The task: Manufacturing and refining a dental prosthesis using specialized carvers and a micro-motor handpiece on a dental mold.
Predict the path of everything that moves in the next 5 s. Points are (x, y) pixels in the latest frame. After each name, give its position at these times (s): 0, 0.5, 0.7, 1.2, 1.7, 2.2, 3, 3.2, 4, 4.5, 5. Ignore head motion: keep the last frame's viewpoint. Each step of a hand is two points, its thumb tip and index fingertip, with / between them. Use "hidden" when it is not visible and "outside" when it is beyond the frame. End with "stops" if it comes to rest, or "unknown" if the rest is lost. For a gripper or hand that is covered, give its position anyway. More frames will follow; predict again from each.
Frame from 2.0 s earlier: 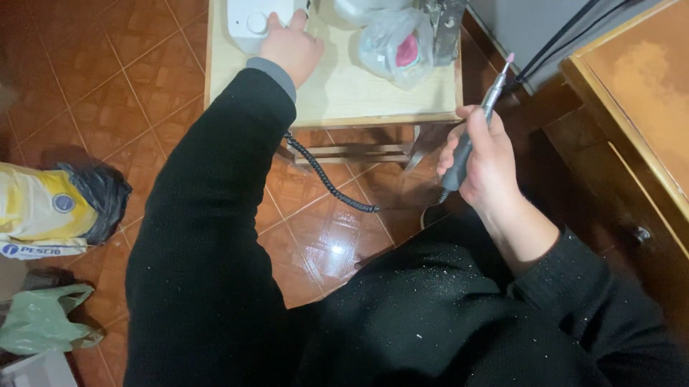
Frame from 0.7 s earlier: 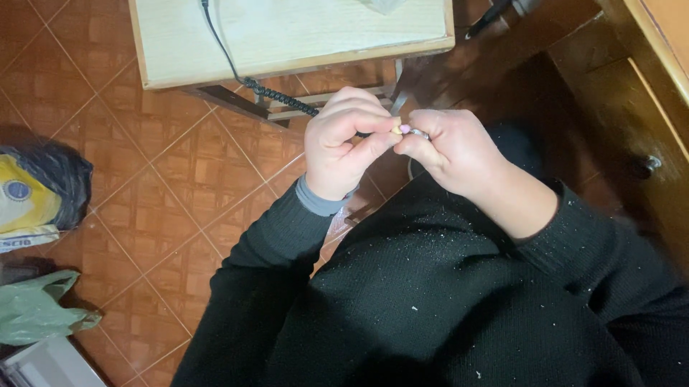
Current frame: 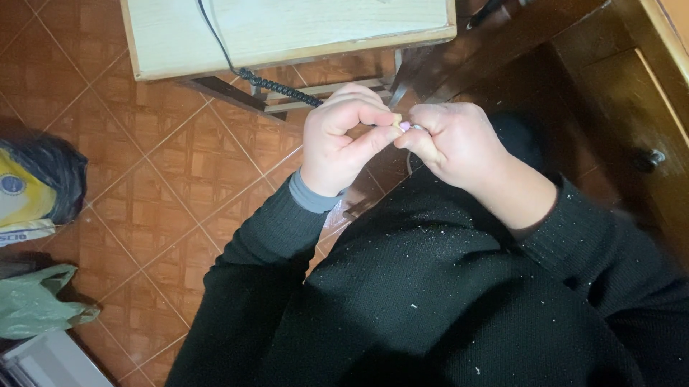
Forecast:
right hand: (391, 140)/(420, 138) (391, 140)/(428, 141) (391, 140)/(426, 137) (388, 142)/(427, 137) (390, 134)/(413, 142) (394, 128)/(401, 137) (395, 142)/(428, 140) (395, 142)/(428, 140) (393, 143)/(432, 138) stops

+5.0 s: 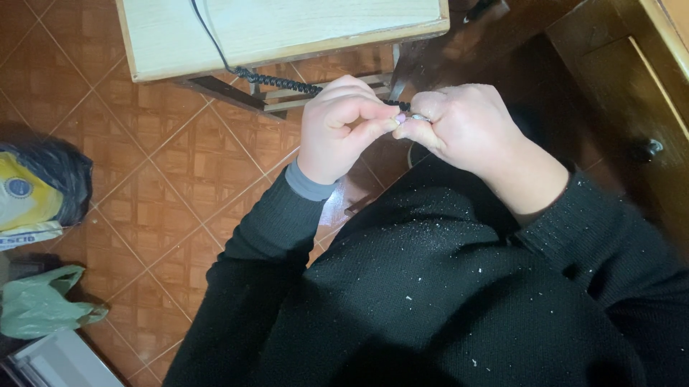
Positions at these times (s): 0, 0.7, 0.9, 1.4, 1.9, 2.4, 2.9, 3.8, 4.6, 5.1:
grey micro-motor handpiece with pink bur: (420, 117) (418, 114) (418, 114) (416, 115) (421, 115) (423, 116) (422, 118) (418, 118) (447, 109) (444, 116)
small artificial tooth: (394, 119) (393, 113) (394, 114) (394, 113) (396, 113) (398, 120) (396, 121) (393, 121) (396, 105) (397, 117)
right hand: (392, 131)/(426, 124) (389, 129)/(425, 129) (389, 127)/(421, 128) (391, 121)/(420, 124) (392, 127)/(430, 124) (393, 131)/(434, 124) (394, 132)/(424, 124) (390, 126)/(418, 127) (407, 109)/(403, 113) (403, 110)/(401, 116)

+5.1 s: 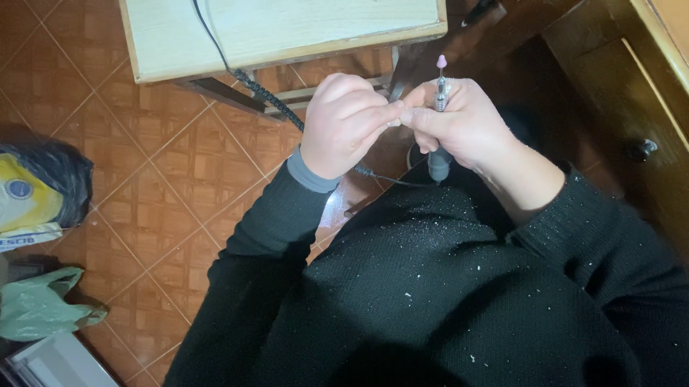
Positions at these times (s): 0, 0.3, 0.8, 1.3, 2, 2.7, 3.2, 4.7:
grey micro-motor handpiece with pink bur: (440, 120) (438, 109) (472, 80) outside (247, 8) (137, 108) outside outside
small artificial tooth: (395, 121) (402, 116) hidden hidden hidden hidden hidden outside
left hand: (395, 121)/(399, 107) (401, 112)/(401, 103) outside outside (290, 50)/(286, 50) (159, 121)/(158, 111) outside outside
right hand: (400, 114)/(398, 121) (406, 104)/(404, 113) (434, 71)/(452, 55) (426, 43)/(459, 19) (422, 108)/(419, 48) (482, 135)/(468, 111) (605, 210)/(612, 199) outside

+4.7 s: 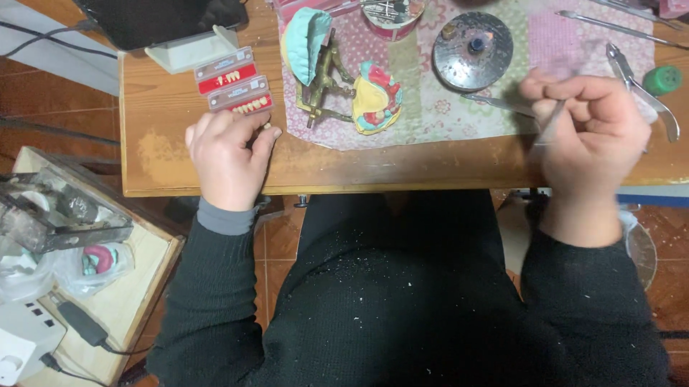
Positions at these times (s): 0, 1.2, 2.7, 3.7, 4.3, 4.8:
metal wax carver: (550, 125) (518, 88) (508, 75) (507, 79) (507, 80) (449, 121)
brass articulator with teal and yellow dental molds: (336, 81) (315, 85) (319, 94) (319, 96) stops
left hand: (277, 131)/(265, 119) (318, 67)/(315, 40) (303, 88)/(311, 57) (303, 91)/(309, 62) (305, 90)/(309, 62) (307, 89)/(305, 71)
right hand: (528, 90)/(539, 84) (535, 75)/(507, 72) (528, 70)/(500, 65) (530, 72)/(502, 69) (530, 73)/(502, 70) (455, 119)/(442, 98)

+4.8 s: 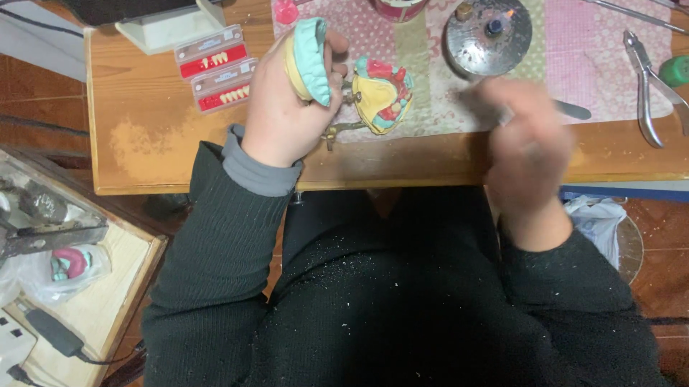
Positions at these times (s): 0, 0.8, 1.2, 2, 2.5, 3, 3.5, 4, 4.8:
metal wax carver: (504, 114) (401, 143) (401, 140) (399, 136) (401, 139) (448, 129) (458, 118) (402, 137) (618, 85)
left hand: (335, 78)/(335, 56) (336, 76)/(337, 51) (338, 81)/(336, 54) (336, 81)/(334, 53) (339, 82)/(335, 56) (339, 79)/(334, 55) (341, 76)/(332, 50) (341, 74)/(333, 49) (350, 68)/(323, 34)
right hand: (506, 111)/(492, 88) (412, 185)/(396, 152) (413, 185)/(400, 150) (412, 183)/(404, 146) (412, 182)/(405, 150) (447, 126)/(430, 116) (452, 108)/(423, 114) (420, 160)/(407, 144) (620, 81)/(599, 73)

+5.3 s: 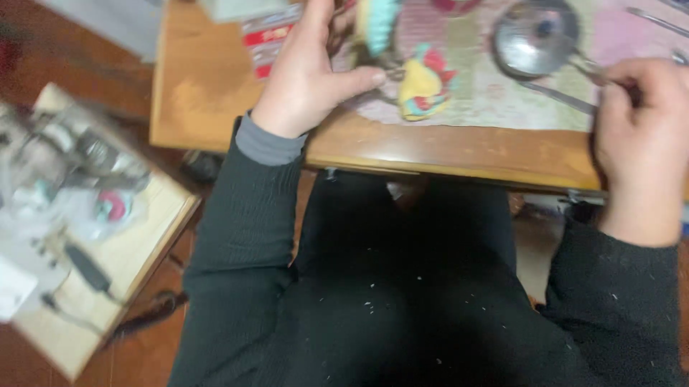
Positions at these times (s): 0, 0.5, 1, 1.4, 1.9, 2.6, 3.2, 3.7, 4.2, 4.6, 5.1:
small artificial tooth: hidden hidden hidden (409, 156) (420, 98) stops
metal wax carver: (599, 75) (615, 85) stops
left hand: (378, 76)/outside (315, 90)/(307, 92) (342, 131)/(334, 131) (417, 163)/(390, 156) (370, 90)/(317, 35) (388, 94)/(355, 18) stops
right hand: (616, 105)/(612, 98) (589, 133)/(581, 128) (558, 133)/(547, 132) (417, 173)/(415, 154) (420, 104)/(426, 94) (418, 109)/(422, 91) (417, 108)/(424, 92) (416, 108)/(423, 93) (415, 112)/(422, 90) (417, 106)/(422, 91) (420, 108)/(424, 95)

